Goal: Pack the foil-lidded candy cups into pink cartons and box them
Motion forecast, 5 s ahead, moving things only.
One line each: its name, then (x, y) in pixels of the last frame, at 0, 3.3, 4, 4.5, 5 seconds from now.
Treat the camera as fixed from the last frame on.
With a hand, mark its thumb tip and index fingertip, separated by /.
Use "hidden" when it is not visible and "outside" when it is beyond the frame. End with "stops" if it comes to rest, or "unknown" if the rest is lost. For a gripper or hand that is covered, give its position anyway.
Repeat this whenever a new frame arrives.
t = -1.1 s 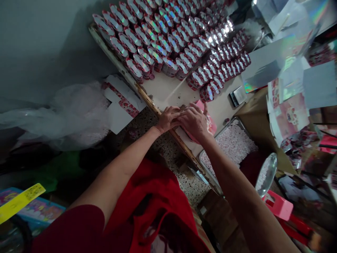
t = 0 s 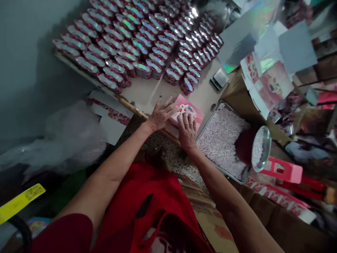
pink strawberry carton: (186, 115) (229, 241) hidden hidden hidden
pink strawberry carton: (267, 83) (267, 83) (267, 83) (265, 78) (270, 72)
left hand: (170, 120)/(177, 109) (235, 245)/(240, 235) (223, 202)/(218, 193) (229, 73)/(222, 74) (277, 48)/(271, 43)
right hand: (182, 129)/(178, 117) (227, 243)/(223, 235) unknown

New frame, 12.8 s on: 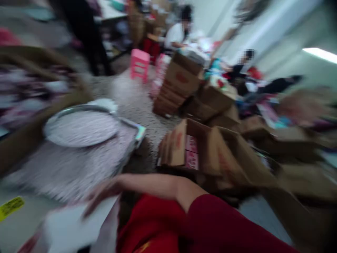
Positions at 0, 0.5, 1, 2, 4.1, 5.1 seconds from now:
pink strawberry carton: hidden (95, 234) (111, 249) (27, 229) (16, 252) (16, 252)
bunch of foil-lidded candy cups: hidden hidden hidden hidden outside (35, 220)

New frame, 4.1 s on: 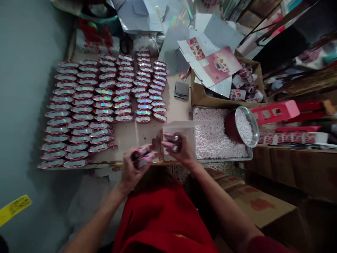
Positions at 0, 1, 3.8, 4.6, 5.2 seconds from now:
bunch of foil-lidded candy cups: (172, 143) (184, 130) stops
bunch of foil-lidded candy cups: hidden hidden (194, 151) (194, 137) (185, 142)
right hand: (165, 146)/(170, 133) (156, 130)/(153, 119) (188, 160)/(191, 140) (192, 145)/(199, 130) (181, 147)/(185, 136)

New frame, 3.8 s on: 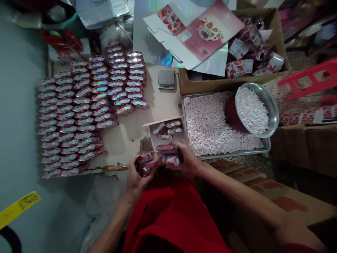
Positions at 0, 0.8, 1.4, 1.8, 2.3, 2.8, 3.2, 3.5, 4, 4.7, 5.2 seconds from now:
pink strawberry carton: (167, 135) (167, 135) (167, 135) (167, 135) (163, 133) (157, 134) (157, 133) (157, 139) (156, 134) (157, 131) (155, 133)
bunch of foil-lidded candy cups: hidden (159, 140) (156, 142) (155, 141) (150, 142) (150, 142) (150, 142) hidden hidden hidden hidden
bunch of foil-lidded candy cups: (170, 156) (179, 136) (170, 141) (171, 140) (163, 141) (163, 141) (163, 141) hidden hidden hidden hidden
right hand: (164, 166)/(164, 144) (178, 145)/(186, 126) (167, 147)/(170, 135) (171, 144)/(167, 133) (179, 131)/(181, 123) (163, 136)/(171, 122) (171, 131)/(177, 120) (175, 129)/(169, 125) (157, 146)/(150, 131) (157, 145)/(152, 129) (158, 146)/(153, 132)

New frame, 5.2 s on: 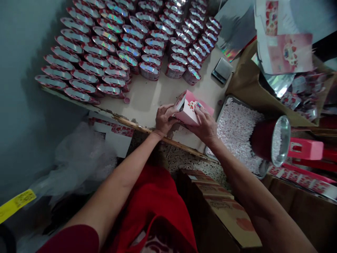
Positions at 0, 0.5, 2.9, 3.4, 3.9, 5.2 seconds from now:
pink strawberry carton: (193, 110) (192, 110) outside outside outside (244, 246)
left hand: (180, 119)/(176, 110) (181, 120)/(177, 111) outside/(318, 230) outside outside (261, 209)/(264, 200)

